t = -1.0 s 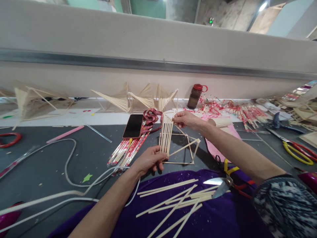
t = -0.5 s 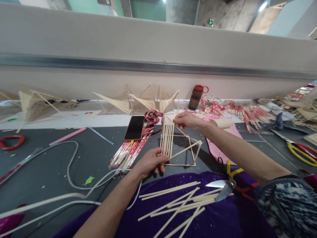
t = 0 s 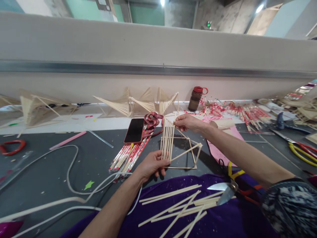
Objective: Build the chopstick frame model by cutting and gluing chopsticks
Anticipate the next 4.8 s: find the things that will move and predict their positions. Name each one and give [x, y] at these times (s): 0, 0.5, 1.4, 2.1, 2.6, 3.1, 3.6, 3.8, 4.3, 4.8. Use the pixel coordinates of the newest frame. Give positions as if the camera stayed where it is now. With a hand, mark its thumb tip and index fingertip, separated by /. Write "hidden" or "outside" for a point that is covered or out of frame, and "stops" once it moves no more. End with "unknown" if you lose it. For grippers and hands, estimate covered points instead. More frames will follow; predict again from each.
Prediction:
wooden chopstick: [172, 143] [172, 144] [206, 137] [192, 167] [192, 165] [189, 168] [192, 171] [192, 173] [192, 170] [189, 168]
scissors with red and yellow handles: [234, 186] [234, 186] [234, 186] [234, 186] [234, 186] [234, 186] [232, 179] [234, 178] [245, 165] [257, 152]
left hand: [172, 161]/[170, 159] [172, 161]/[170, 159] [163, 155]/[160, 148] [187, 181]/[181, 172] [187, 180]/[181, 173] [186, 180]/[181, 176] [191, 182]/[185, 179] [191, 181]/[185, 180] [191, 181]/[186, 180] [190, 182]/[182, 179]
right hand: [174, 124]/[178, 128] [173, 124]/[177, 128] [214, 116]/[214, 120] [195, 181]/[194, 186] [196, 181]/[191, 177] [249, 171]/[243, 172] [240, 170]/[233, 168] [245, 170]/[237, 168] [258, 163]/[249, 158] [276, 149]/[268, 146]

